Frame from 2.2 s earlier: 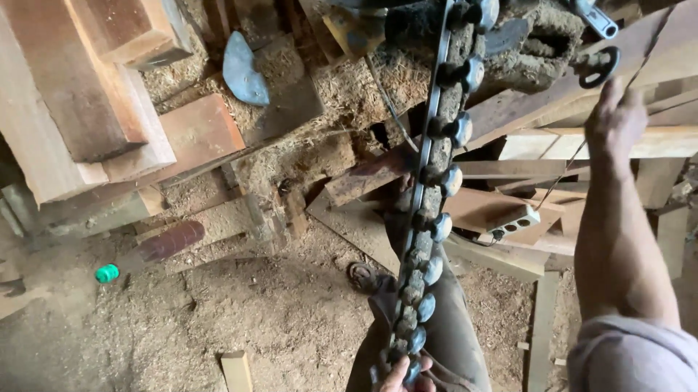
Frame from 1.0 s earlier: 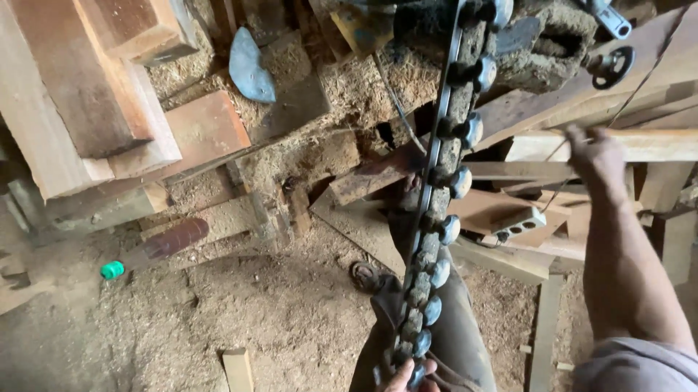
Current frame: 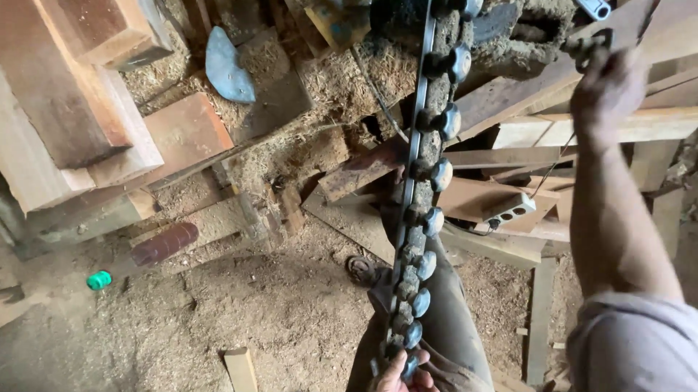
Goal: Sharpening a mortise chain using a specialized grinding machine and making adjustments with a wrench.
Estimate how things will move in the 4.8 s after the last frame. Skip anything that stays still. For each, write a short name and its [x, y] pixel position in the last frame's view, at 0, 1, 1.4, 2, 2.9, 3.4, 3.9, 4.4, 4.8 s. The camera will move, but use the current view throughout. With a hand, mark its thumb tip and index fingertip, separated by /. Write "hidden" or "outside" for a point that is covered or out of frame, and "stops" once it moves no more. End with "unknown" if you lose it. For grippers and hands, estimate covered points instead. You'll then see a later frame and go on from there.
long metal blade clamp with knobs: [421, 198] [424, 204] [423, 204] [425, 188] [421, 193] [435, 73] [428, 142] [426, 178] [425, 179]
small black handwheel: [595, 50] [598, 59] [596, 67] [597, 69] [597, 69] [597, 69] [597, 69] [597, 69] [597, 56]
left hand: [401, 355]/[427, 361] [405, 354]/[429, 358] [403, 354]/[428, 360] [398, 356]/[428, 360] outside/[367, 370] [337, 367]/[353, 355] [386, 345]/[411, 344] [399, 343]/[431, 357] [401, 340]/[431, 351]
right hand: [597, 68]/[587, 85] [615, 43]/[615, 53] [594, 79]/[619, 51] [501, 238]/[507, 221] [405, 346]/[425, 306] [435, 169]/[449, 132] [417, 285]/[432, 253] [486, 271]/[479, 253] [624, 22]/[605, 54]

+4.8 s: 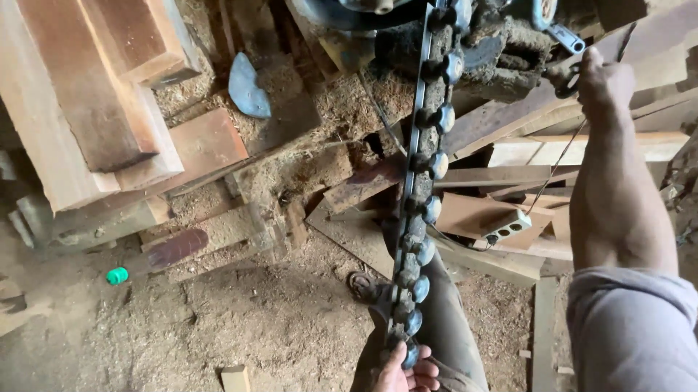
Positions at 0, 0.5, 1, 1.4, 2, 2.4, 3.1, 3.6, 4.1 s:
long metal blade clamp with knobs: [421, 189] [420, 192] [414, 185] [413, 193] [425, 58] [426, 59] [419, 176] [418, 185] [419, 182]
left hand: [400, 342]/[428, 353] [397, 343]/[427, 352] [391, 359]/[423, 374] [380, 391]/outside [377, 353]/[396, 353] [387, 310]/[412, 312] [396, 331]/[424, 340] stops
right hand: [591, 52]/[578, 79] [587, 69]/[575, 79] [414, 320]/[423, 288] [399, 344]/[413, 308] [423, 166]/[431, 136] [425, 168]/[435, 142] [477, 253]/[477, 239] [575, 55]/[557, 72] [580, 82]/[584, 87]

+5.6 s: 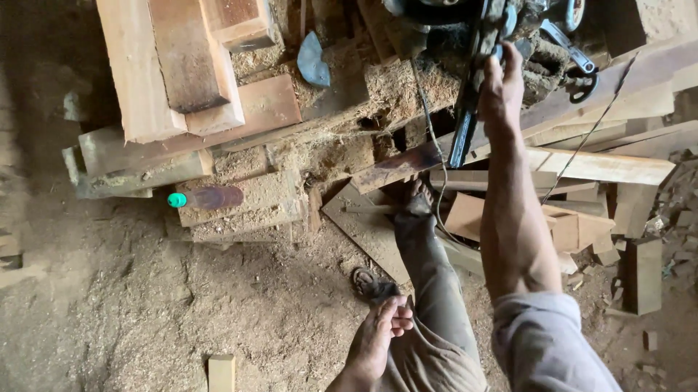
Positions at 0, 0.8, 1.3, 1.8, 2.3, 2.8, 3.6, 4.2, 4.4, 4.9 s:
long metal blade clamp with knobs: [493, 13] [465, 139] [453, 159] [450, 172] [453, 151] [458, 139] [487, 19] [472, 67] [459, 133] [492, 20]
left hand: [393, 299]/[406, 300] [426, 280]/[444, 288] [422, 292]/[447, 300] [422, 298]/[445, 307] [420, 294]/[442, 303] [402, 319]/[421, 321] [372, 297]/[384, 299] [323, 359]/[325, 370] [330, 343]/[330, 349] [359, 304]/[360, 307]
right hand: [494, 62]/[499, 46] [440, 273]/[447, 246] [591, 88]/[589, 102] [595, 75]/[585, 81] [515, 187]/[510, 182] [434, 268]/[448, 245] [484, 78]/[489, 59] [450, 195]/[458, 176] [434, 261]/[443, 238] [472, 119]/[478, 102]

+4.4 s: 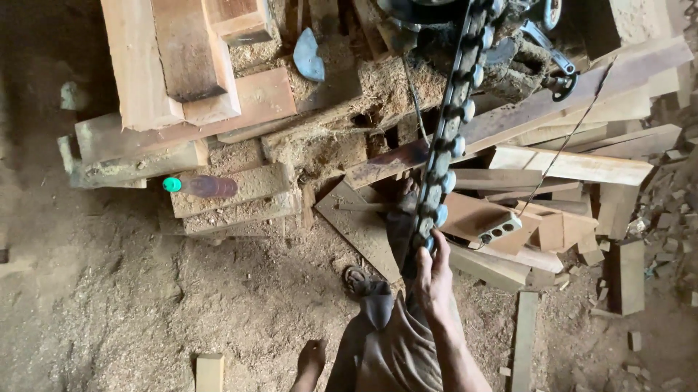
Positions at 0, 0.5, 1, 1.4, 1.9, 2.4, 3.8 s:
long metal blade clamp with knobs: [450, 126] [481, 21] [477, 20] [453, 116] [447, 149] [447, 148] [445, 366]
left hand: [324, 337]/[324, 343] [353, 296]/[354, 300] [385, 274]/[389, 278] [408, 261]/[435, 279] [417, 275]/[435, 287] [424, 273]/[430, 282] [310, 378]/[305, 378]
right hand: [426, 247]/[435, 227] [463, 113]/[469, 98] [469, 89]/[477, 76] [432, 232]/[440, 213] [461, 218]/[463, 214] [475, 53]/[490, 59] [543, 391]/[535, 387]

